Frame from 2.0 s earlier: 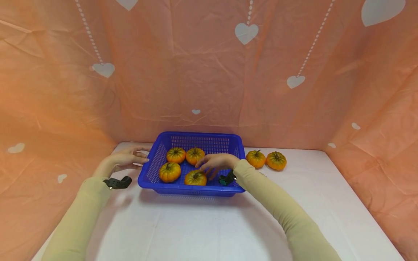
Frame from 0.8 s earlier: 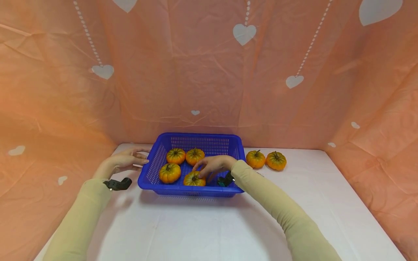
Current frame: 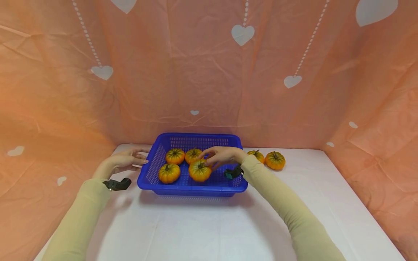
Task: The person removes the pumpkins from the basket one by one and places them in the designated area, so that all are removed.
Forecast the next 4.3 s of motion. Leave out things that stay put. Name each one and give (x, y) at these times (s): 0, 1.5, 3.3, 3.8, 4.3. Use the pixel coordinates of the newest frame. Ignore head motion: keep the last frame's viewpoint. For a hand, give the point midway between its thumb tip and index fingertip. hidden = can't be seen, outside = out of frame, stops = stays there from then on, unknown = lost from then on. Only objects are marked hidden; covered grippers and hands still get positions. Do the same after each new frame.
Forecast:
small orange pumpkin: (200, 171) (242, 145) (296, 157) (295, 158) (296, 160)
right hand: (199, 162) (244, 138) (300, 156) stops

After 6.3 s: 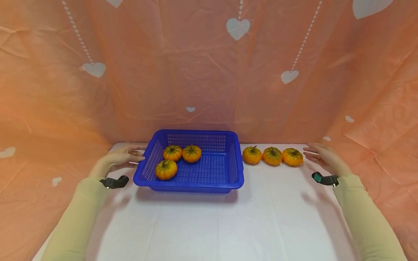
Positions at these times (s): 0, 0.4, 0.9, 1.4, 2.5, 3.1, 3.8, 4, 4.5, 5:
right hand: (303, 149) (295, 135) (274, 131) (254, 128) (210, 132) (204, 135) (199, 139) (198, 141) (195, 145) (194, 149)

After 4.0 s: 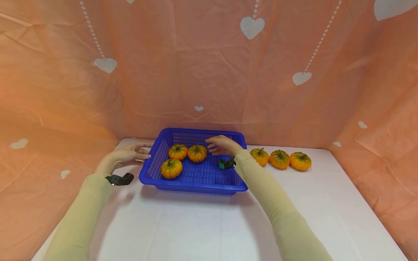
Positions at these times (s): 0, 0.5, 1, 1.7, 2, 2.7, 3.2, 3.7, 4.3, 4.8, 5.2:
small orange pumpkin: (197, 153) (197, 153) (196, 155) (195, 156) (195, 157) (194, 160) (195, 156) (202, 145) (218, 138) (237, 134) (255, 137)
right hand: (204, 141) (201, 145) (199, 149) (197, 152) (196, 153) (195, 154) (196, 150) (204, 140) (222, 132) (242, 128) (261, 132)

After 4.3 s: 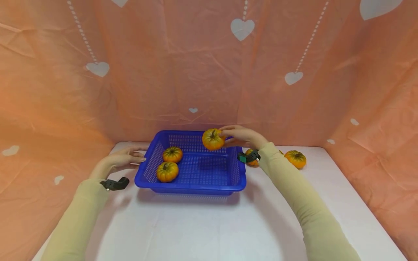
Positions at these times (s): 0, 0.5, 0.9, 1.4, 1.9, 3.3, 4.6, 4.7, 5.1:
small orange pumpkin: (213, 139) (232, 134) (250, 137) (266, 147) (267, 160) (260, 177) stops
right hand: (217, 133) (236, 128) (255, 132) (270, 143) (272, 156) (265, 173) (267, 176) (267, 176) (272, 175)

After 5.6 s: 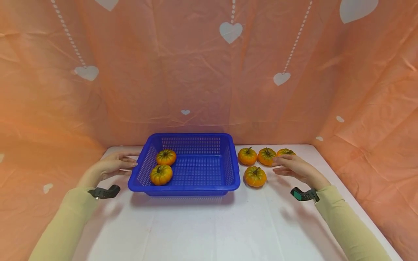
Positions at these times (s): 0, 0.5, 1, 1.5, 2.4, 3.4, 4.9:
small orange pumpkin: (166, 157) (166, 157) (166, 157) (166, 157) (166, 157) (166, 157) (162, 165)
right hand: (272, 159) (261, 142) (231, 135) (202, 140) (185, 141) (169, 152) (162, 164)

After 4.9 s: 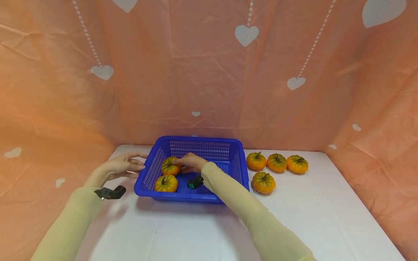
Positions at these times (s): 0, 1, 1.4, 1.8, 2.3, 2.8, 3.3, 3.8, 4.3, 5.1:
small orange pumpkin: (171, 166) (174, 158) (180, 150) (189, 143) (194, 141) (209, 137) (235, 134) (259, 136) (274, 149) (287, 170)
right hand: (171, 165) (174, 154) (181, 145) (189, 138) (196, 136) (212, 131) (240, 128) (265, 131) (280, 144) (293, 166)

